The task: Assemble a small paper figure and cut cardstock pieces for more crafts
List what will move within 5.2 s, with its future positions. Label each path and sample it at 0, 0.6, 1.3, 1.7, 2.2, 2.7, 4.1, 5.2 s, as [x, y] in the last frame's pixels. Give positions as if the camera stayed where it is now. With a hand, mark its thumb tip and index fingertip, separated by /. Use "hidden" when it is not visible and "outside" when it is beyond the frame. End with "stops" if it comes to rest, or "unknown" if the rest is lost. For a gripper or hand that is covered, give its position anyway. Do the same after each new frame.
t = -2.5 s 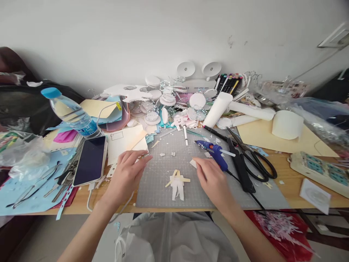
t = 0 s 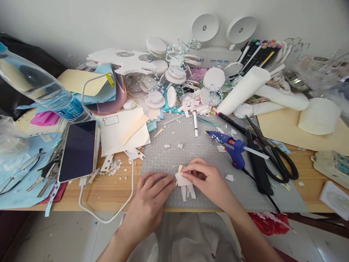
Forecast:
paper figure body with white legs and yellow arms: [187, 186] [187, 185] [187, 186] [189, 186] [197, 196] [197, 183] [183, 182] [176, 171]
small white cardstock square: [183, 179] [184, 178] [184, 178] [187, 179] [193, 191] [197, 181] [184, 180] [181, 167]
left hand: [159, 195]/[179, 184] [170, 205]/[186, 184] [173, 205]/[186, 186] [174, 204]/[186, 187] [191, 191]/[189, 194] [194, 195]/[193, 191] [168, 179]/[172, 177] [173, 173]/[175, 170]
right hand: [183, 173]/[181, 175] [186, 171]/[187, 173] [188, 175]/[190, 174] [193, 180]/[198, 176] [197, 196]/[206, 187] [204, 181]/[215, 178] [191, 178]/[202, 173] [188, 169]/[183, 166]

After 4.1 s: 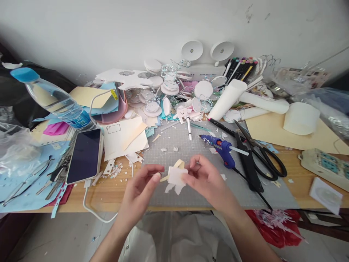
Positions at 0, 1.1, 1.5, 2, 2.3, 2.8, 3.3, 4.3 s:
paper figure body with white legs and yellow arms: [176, 178] [170, 170] [170, 171] [167, 165] stops
small white cardstock square: [177, 176] [174, 165] [190, 167] [178, 190] [201, 165] [180, 184] [170, 190] [170, 187]
blue hot glue gun: [222, 147] [222, 147] [222, 147] [222, 147] [222, 147] [222, 147] [223, 147] [197, 158]
left hand: [162, 174]/[167, 175] [167, 171]/[170, 169] [167, 174]/[168, 171] [181, 197]/[187, 185] [169, 176]/[168, 163] [183, 194]/[182, 180] [172, 195]/[170, 187] [172, 189]/[170, 184]
right hand: [182, 173]/[193, 171] [180, 167]/[176, 165] [194, 165]/[192, 165] [184, 188]/[188, 192] [202, 167]/[205, 165] [184, 180]/[186, 184] [218, 155]/[226, 153] [200, 162]/[202, 162]

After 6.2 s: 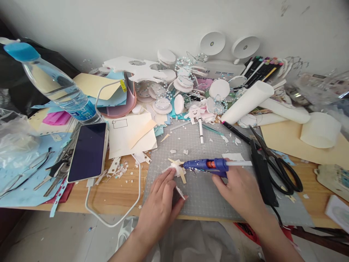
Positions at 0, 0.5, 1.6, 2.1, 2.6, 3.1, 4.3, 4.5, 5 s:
paper figure body with white legs and yellow arms: [176, 167] [178, 168] [182, 173] [184, 176] [187, 174] [187, 174] [185, 178] stops
small white cardstock square: [181, 192] [180, 192] [189, 204] [207, 176] [197, 205] [191, 195] [186, 173] stops
blue hot glue gun: [213, 166] [249, 159] [242, 153] stops
left hand: [182, 195]/[180, 189] [182, 195]/[180, 189] [200, 219]/[188, 201] [181, 183]/[178, 175] [202, 222]/[196, 194] [198, 211]/[189, 192] [180, 189]/[187, 188] [180, 188]/[187, 188] [181, 178]/[180, 164]
right hand: [218, 170]/[217, 165] [228, 165]/[237, 162] [202, 211]/[199, 212] [214, 180]/[211, 175] [204, 213]/[199, 200] [195, 206]/[191, 190] [194, 182]/[186, 170] [193, 181]/[185, 170] [195, 183]/[189, 173]

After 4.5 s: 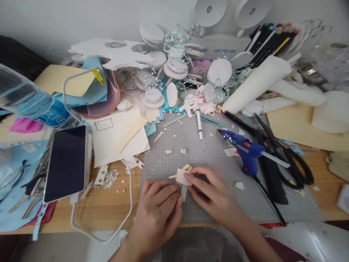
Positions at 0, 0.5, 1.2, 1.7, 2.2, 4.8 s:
paper figure body with white legs and yellow arms: [183, 183] [182, 183] [205, 219] [203, 231] [203, 220] [186, 174]
small white cardstock square: [184, 177] [185, 178] [203, 220] [202, 235] [203, 221] [184, 172]
blue hot glue gun: [247, 149] [247, 149] [247, 149] [247, 149] [247, 149] outside
left hand: [178, 198]/[186, 197] [179, 184]/[176, 168] [207, 240]/[197, 225] [205, 255]/[194, 246] [188, 230]/[193, 221] [193, 208]/[196, 181]
right hand: [192, 186]/[183, 175] [195, 188]/[187, 179] [218, 239]/[211, 229] [219, 258]/[218, 256] [217, 232]/[212, 223] outside

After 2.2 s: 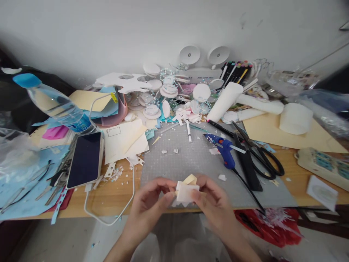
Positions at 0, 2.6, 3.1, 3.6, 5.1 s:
paper figure body with white legs and yellow arms: [187, 191] [178, 168] [178, 171] stops
small white cardstock square: [187, 193] [177, 167] stops
blue hot glue gun: [224, 146] [328, 175] [310, 164] [304, 160] [305, 161]
tiny white paper scrap: [176, 151] [176, 151] [176, 151] [176, 150] [170, 139]
left hand: [174, 192]/[178, 188] [184, 195]/[185, 171] [168, 162]/[174, 154] [176, 150]/[177, 152] [167, 147]/[170, 141]
right hand: [192, 191]/[192, 193] [312, 187]/[319, 184] [302, 181]/[312, 180] [300, 174]/[308, 174] [254, 179]/[256, 178]

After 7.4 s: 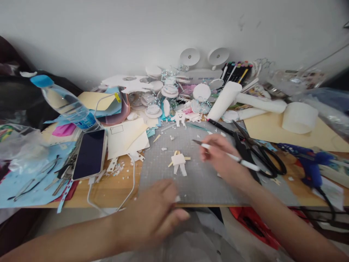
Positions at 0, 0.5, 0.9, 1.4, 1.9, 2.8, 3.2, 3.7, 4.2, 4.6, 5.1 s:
white pen with black band: [229, 156] [200, 143] [196, 147] [194, 147] [194, 149] [199, 147] [196, 141] [196, 146] [195, 149] [197, 150] [199, 150]
left hand: [186, 213]/[178, 206] [211, 213]/[196, 183] [212, 210]/[199, 184] [210, 204]/[197, 183] [209, 204]/[198, 183] [209, 205]/[197, 183] [209, 204]/[196, 183] [208, 201]/[200, 183] stops
right hand: [209, 145]/[208, 145] [180, 143]/[192, 149] [180, 149]/[190, 154] [179, 149]/[189, 154] [179, 150]/[189, 155] [184, 150]/[192, 153] [183, 143]/[189, 144] [182, 150]/[192, 155] [181, 152]/[189, 156] [182, 153]/[190, 157] [184, 153]/[193, 156]

